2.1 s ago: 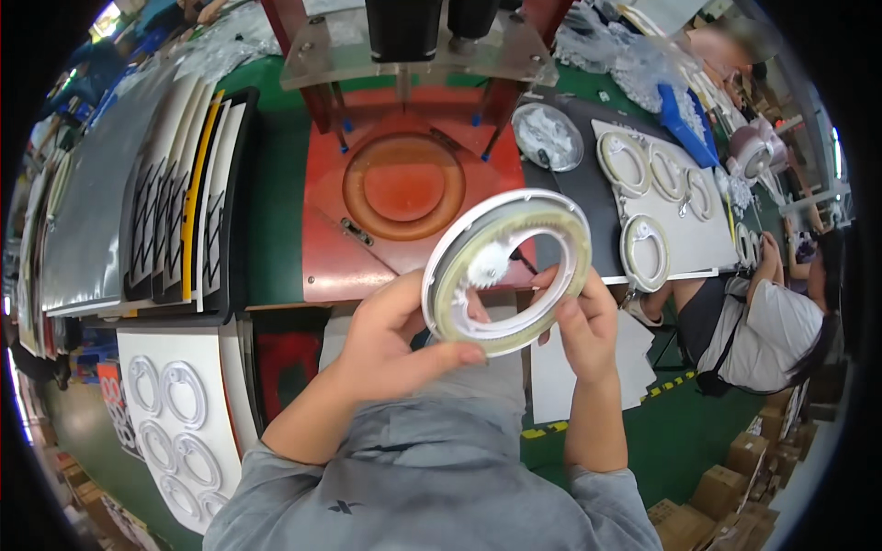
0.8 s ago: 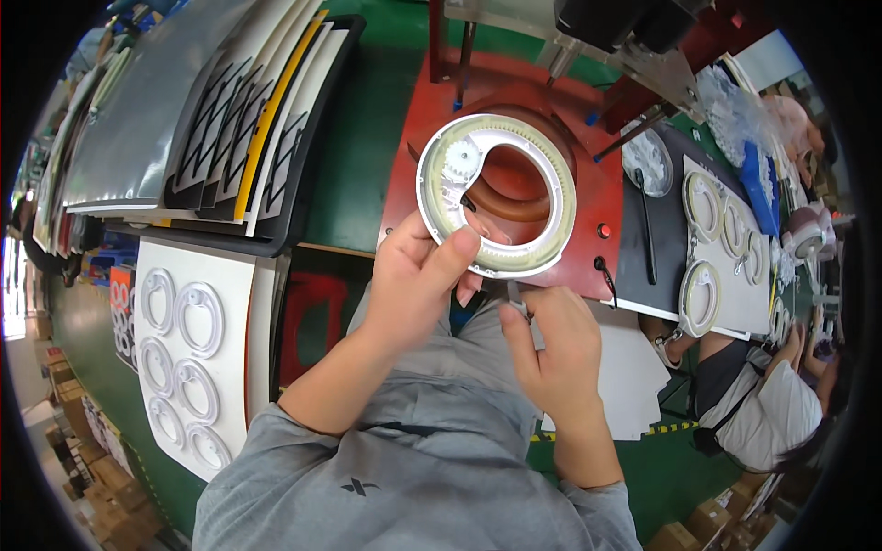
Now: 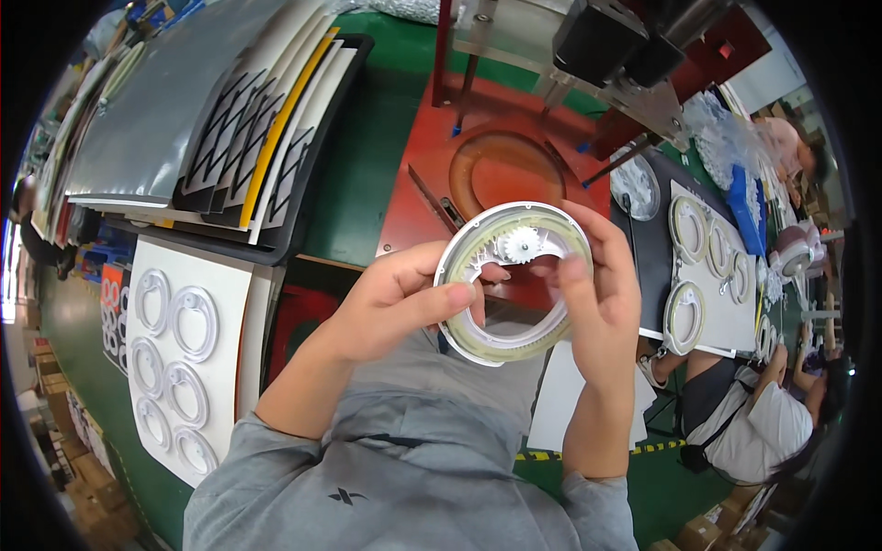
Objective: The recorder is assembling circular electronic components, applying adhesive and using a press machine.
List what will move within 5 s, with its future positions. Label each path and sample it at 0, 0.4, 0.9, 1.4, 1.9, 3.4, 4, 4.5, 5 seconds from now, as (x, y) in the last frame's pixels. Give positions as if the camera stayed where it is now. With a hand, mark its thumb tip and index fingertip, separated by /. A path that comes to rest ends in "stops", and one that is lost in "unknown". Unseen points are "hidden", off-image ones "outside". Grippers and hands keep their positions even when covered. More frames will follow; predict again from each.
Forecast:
white plastic ring housing: (514, 284) (533, 313) (541, 317) (500, 270) (504, 203) (513, 182) stops
yellowish toothed ring: (515, 284) (542, 316) (548, 320) (500, 270) (504, 202) (513, 180) (511, 181) (514, 178) (518, 179)
small white gear: (521, 244) (566, 283) (571, 274) (506, 220) (515, 157) (523, 147) stops
left hand: (465, 291)/(495, 274) (497, 357)/(518, 309) (528, 344)/(534, 318) (456, 245)/(484, 260) (477, 203)/(468, 190) (475, 187)/(450, 189) (480, 187)/(448, 189) (481, 188)/(444, 184) (475, 204)/(449, 182)
right hand: (562, 252)/(566, 209) (571, 281)/(568, 233) (581, 268)/(567, 247) (555, 246)/(558, 230) (555, 181)/(558, 187) (513, 244)/(513, 219) (509, 232)/(515, 220) stops

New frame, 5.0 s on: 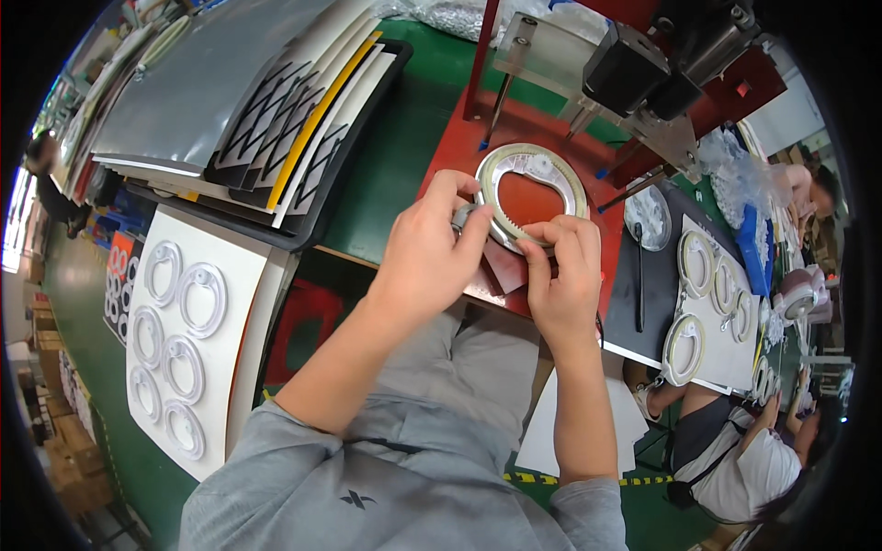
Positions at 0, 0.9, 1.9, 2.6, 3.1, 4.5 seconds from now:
yellowish toothed ring: (533, 196) (531, 194) (532, 195) (540, 184) (533, 177) (547, 189)
small white gear: (543, 165) hidden hidden (484, 192) (482, 191) hidden
left hand: (491, 215)/(468, 192) (497, 244)/(472, 187) (473, 227)/(470, 190) (494, 205)/(476, 190) (497, 193)/(485, 196) (517, 186)/(497, 198)
right hand: (522, 243)/(533, 233) (521, 244)/(534, 232) (522, 246)/(536, 233) (523, 236)/(537, 226) (511, 224)/(524, 215) (515, 233)/(528, 215)

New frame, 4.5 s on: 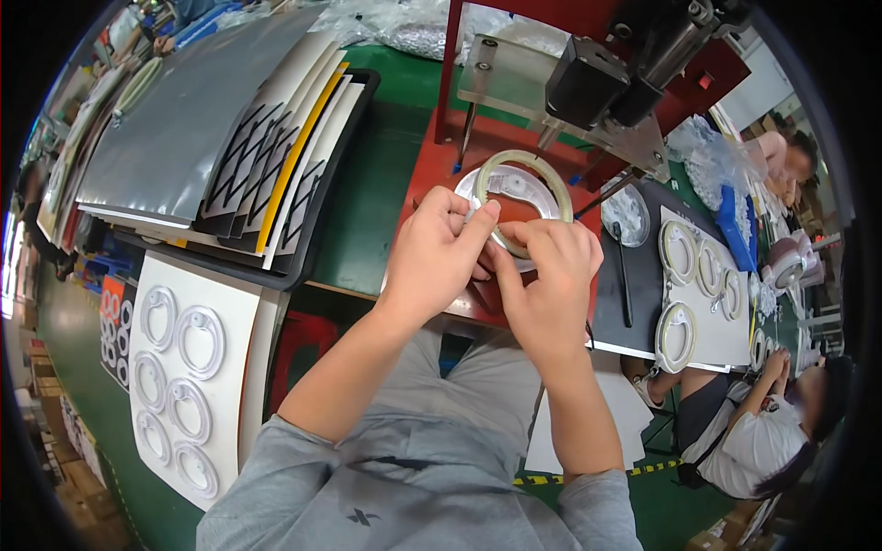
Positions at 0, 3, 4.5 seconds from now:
left hand: (494, 205)/(476, 218) (528, 242)/(517, 203) (395, 220)/(399, 208)

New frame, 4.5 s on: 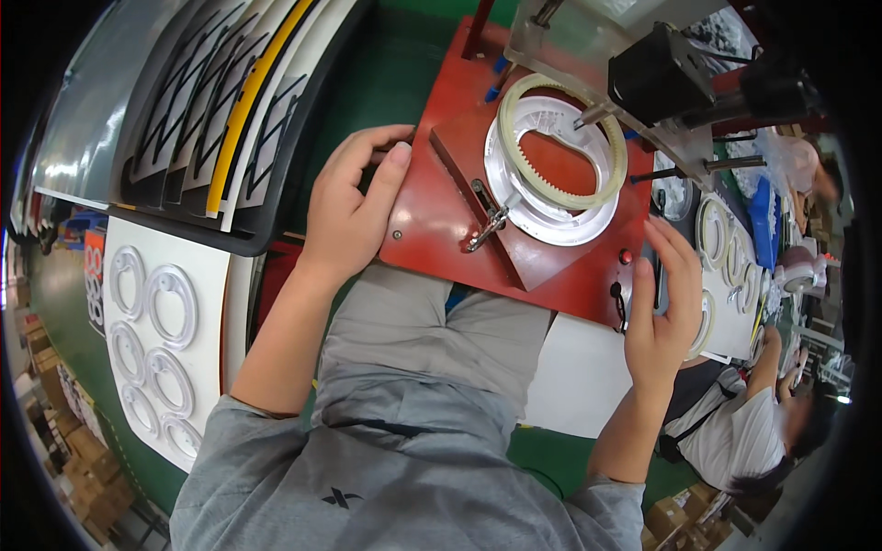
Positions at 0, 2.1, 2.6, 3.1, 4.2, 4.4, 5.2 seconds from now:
yellowish toothed ring: (561, 141) (567, 151) (564, 159) (559, 163) stops
small metal tool with keyring: (487, 229) hidden (475, 186) (454, 172) hidden hidden hidden
left hand: (402, 150)/(406, 135) (489, 235)/(516, 199) (468, 235)/(506, 196) (491, 165)/(495, 137) (511, 130)/(529, 123) (511, 128)/(533, 126) (513, 125)/(535, 134)
right hand: (641, 261)/(647, 226) (570, 220)/(575, 194) (552, 230)/(558, 205) (543, 230)/(547, 205) (548, 238)/(543, 201) (583, 192)/(598, 156) (622, 167)/(610, 126)

